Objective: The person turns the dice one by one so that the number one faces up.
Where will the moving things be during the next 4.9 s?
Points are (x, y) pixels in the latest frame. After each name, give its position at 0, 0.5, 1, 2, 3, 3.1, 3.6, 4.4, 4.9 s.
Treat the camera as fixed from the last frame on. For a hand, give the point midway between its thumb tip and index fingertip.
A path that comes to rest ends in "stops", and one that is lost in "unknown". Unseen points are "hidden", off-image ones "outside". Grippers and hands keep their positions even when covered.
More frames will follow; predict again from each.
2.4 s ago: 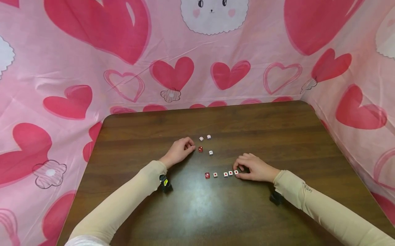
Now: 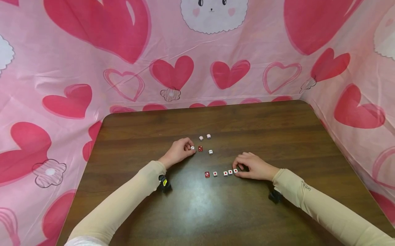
white die: (193, 148) (193, 148) (193, 148) (193, 149) (197, 165) (197, 166) (198, 173) stops
left hand: (194, 150) (194, 149) (194, 151) (193, 151) (197, 169) (197, 171) (198, 177) stops
right hand: (236, 174) (236, 174) (235, 174) (235, 174) (236, 174) (236, 174) (236, 174) (228, 147) (214, 136)

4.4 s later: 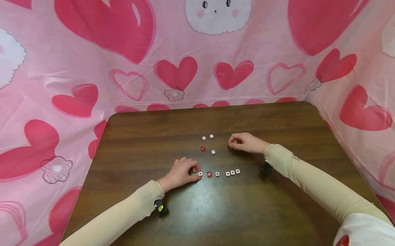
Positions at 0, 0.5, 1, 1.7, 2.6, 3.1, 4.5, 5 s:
white die: (211, 136) (211, 136) (211, 136) (211, 138) (211, 139) (214, 141) (238, 160) (242, 165)
right hand: (230, 148) (216, 137) (210, 137) (210, 139) (211, 141) (214, 143) (239, 163) (244, 168)

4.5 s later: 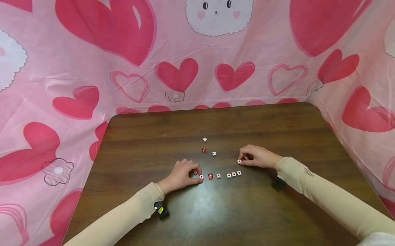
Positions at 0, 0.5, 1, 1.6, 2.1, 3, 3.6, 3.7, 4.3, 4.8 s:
white die: (239, 161) (244, 166) (245, 170) stops
red die: (204, 150) (204, 150) (204, 150) (204, 150) (204, 150) (202, 150) (201, 151) (201, 151) (200, 152) (196, 156)
left hand: (201, 181) (201, 180) (201, 181) (200, 175) (200, 153) (204, 154) (204, 153) (203, 154) (203, 155) (197, 159)
right hand: (241, 165) (245, 170) stops

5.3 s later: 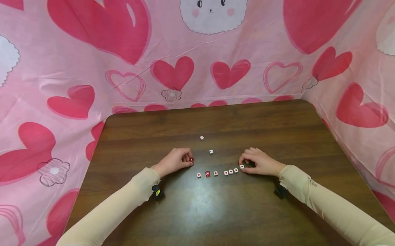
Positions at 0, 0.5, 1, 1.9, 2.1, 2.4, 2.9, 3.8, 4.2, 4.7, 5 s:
red die: (191, 161) (191, 167) (189, 174) stops
white die: (211, 152) (211, 152) (211, 152) (211, 152) (211, 152) (211, 152) (211, 152) (219, 144) stops
left hand: (192, 164) (192, 171) (189, 177) stops
right hand: (242, 170) (242, 170) (242, 170) (242, 167) (239, 160) (231, 152) (216, 151) (219, 146) stops

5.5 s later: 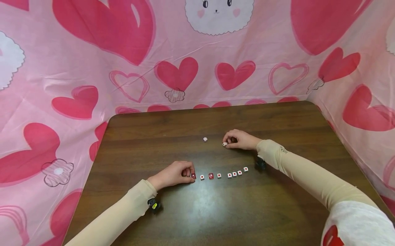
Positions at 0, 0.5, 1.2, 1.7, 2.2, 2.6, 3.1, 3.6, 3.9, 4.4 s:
white die: (225, 144) (223, 144) (222, 146) (222, 148) (225, 150) (231, 152) (237, 155) (243, 159) (246, 160) (250, 163)
right hand: (225, 147) (224, 146) (223, 147) (222, 150) (226, 152) (231, 155) (237, 158) (244, 162) (246, 164) (251, 167)

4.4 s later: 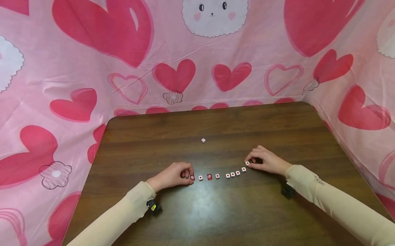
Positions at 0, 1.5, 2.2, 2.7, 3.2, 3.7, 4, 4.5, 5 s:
left hand: (193, 182) (190, 165) (194, 151) (197, 146) (202, 141) stops

